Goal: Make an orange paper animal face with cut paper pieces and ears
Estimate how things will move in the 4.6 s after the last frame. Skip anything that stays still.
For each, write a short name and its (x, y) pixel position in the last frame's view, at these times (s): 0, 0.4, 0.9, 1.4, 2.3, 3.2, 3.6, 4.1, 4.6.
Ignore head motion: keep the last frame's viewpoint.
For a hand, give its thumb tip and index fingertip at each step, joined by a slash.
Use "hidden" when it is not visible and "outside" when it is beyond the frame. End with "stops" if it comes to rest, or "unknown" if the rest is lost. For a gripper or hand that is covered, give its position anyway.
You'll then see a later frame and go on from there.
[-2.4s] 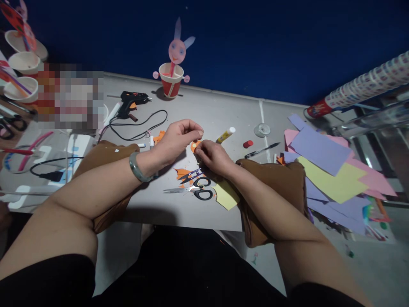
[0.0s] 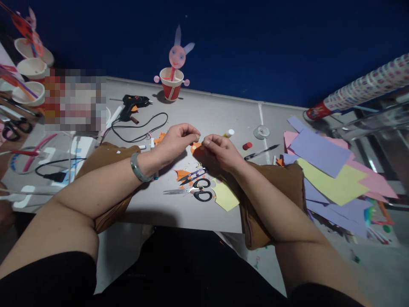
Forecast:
tiny yellow paper piece: (199, 136) (204, 144) (204, 145) (205, 144) (203, 142) (204, 146) (205, 146) (201, 140) (204, 143)
left hand: (199, 137)/(199, 136) (204, 146)/(204, 147) (205, 143)/(204, 148) (205, 141)/(204, 148) (203, 138)/(201, 144) (202, 143)/(203, 146) (203, 145)/(202, 146) (203, 138)/(200, 141) (205, 142)/(201, 146)
right hand: (201, 139)/(204, 146) (204, 140)/(206, 146) (204, 139)/(208, 142) (206, 138)/(208, 142) (204, 141)/(206, 145) (204, 143)/(207, 146) (204, 143)/(208, 147) (202, 148)/(204, 151) (205, 144)/(206, 142)

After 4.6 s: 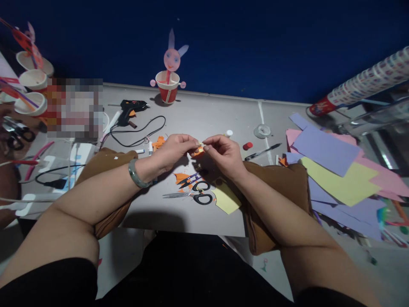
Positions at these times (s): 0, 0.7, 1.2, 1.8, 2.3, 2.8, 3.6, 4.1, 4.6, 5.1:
purple thread snips with black blades: (190, 181) (190, 181) (190, 181) (190, 181) (190, 181) (190, 181) (189, 180) (190, 173) (214, 142) (213, 145)
tiny yellow paper piece: (201, 146) (202, 150) (205, 149) (203, 149) (202, 149) (203, 150) (199, 139) (198, 138) (198, 140) (200, 143)
left hand: (201, 144)/(198, 149) (202, 151)/(201, 155) (204, 149)/(202, 152) (203, 151)/(201, 153) (205, 146)/(201, 148) (203, 148)/(201, 149) (201, 139)/(197, 141) (200, 137)/(196, 139) (201, 139)/(196, 143) (201, 143)/(198, 147)
right hand: (202, 146)/(204, 144) (202, 149)/(204, 150) (204, 143)/(208, 147) (202, 145)/(206, 148) (202, 145)/(206, 146) (202, 145)/(207, 149) (200, 178)/(194, 176) (199, 176)/(199, 176) (218, 136)/(216, 152) (219, 135)/(209, 155)

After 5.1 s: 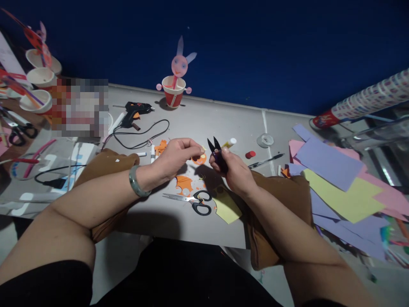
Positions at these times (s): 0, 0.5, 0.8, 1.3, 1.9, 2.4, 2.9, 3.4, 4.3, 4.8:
purple thread snips with black blades: (218, 153) (217, 154) (213, 156) (211, 156) stops
right hand: (223, 143)/(212, 162) (221, 144)/(210, 160) (215, 148)/(208, 163) (213, 150)/(211, 165) (212, 152)/(213, 165) stops

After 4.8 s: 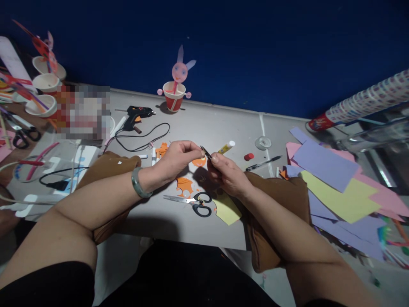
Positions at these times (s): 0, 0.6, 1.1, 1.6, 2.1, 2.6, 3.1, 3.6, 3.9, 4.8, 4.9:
purple thread snips with black blades: (209, 156) (208, 156) (222, 153) (221, 153) (220, 153) (220, 150) (221, 151) (222, 152) (221, 152) (212, 159) (212, 159)
tiny yellow paper piece: (203, 153) (203, 153) (207, 159) (207, 161) (209, 163) (209, 161) (209, 161) (210, 164) (209, 164) (208, 158) (208, 158)
left hand: (205, 153)/(203, 155) (205, 153)/(202, 155) (208, 156)/(204, 159) (209, 159)/(204, 163) (209, 162)/(207, 162) (209, 161)/(206, 162) (210, 160)/(206, 161) (212, 163)/(207, 163) (210, 162)/(205, 163) (209, 158)/(206, 159) (209, 158)/(206, 159)
right hand: (211, 155)/(215, 166) (211, 155)/(214, 166) (208, 160)/(210, 158) (208, 158)/(211, 162) (208, 159)/(213, 164) (210, 157)/(213, 163) (209, 158)/(213, 162) (209, 158)/(213, 162) (209, 158)/(213, 162) (215, 154)/(210, 170) (215, 154)/(211, 171)

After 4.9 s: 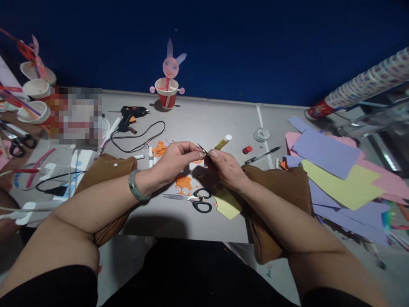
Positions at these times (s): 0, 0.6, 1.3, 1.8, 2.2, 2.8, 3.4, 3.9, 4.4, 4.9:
purple thread snips with black blades: (208, 154) (208, 154) (207, 154) (207, 154) (207, 155) (208, 155) (218, 147) (218, 147) (216, 149) (217, 145)
right hand: (210, 149)/(208, 166) (210, 149)/(207, 166) (210, 149)/(207, 167) (210, 149)/(208, 166) (209, 149)/(209, 167) (211, 147)/(208, 166) (204, 156)/(208, 156) (205, 155)/(210, 158) (204, 158)/(209, 161) (207, 153)/(209, 156)

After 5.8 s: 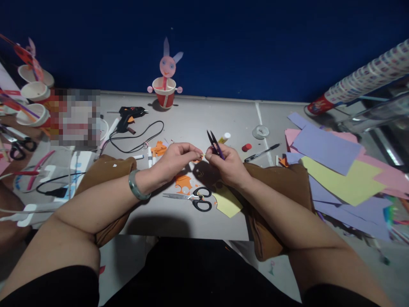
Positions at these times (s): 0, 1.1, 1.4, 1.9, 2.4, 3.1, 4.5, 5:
purple thread snips with black blades: (215, 146) (218, 147) (219, 145) (217, 147) (216, 148) (217, 147) (199, 166) (201, 152)
tiny yellow paper piece: (203, 157) (202, 155) (205, 155) (204, 157) (203, 154) (204, 158) (185, 131) (186, 131)
left hand: (201, 155)/(202, 156) (203, 153)/(201, 157) (204, 154)/(202, 159) (205, 156)/(202, 159) (205, 153)/(198, 154) (204, 156)/(202, 158) (185, 129)/(184, 131) (185, 128)/(184, 131)
right hand: (204, 154)/(209, 157) (204, 155)/(208, 154) (204, 153)/(205, 150) (203, 156)/(206, 154) (202, 153)/(206, 157) (202, 155)/(209, 159) (190, 172)/(200, 170) (198, 156)/(198, 154)

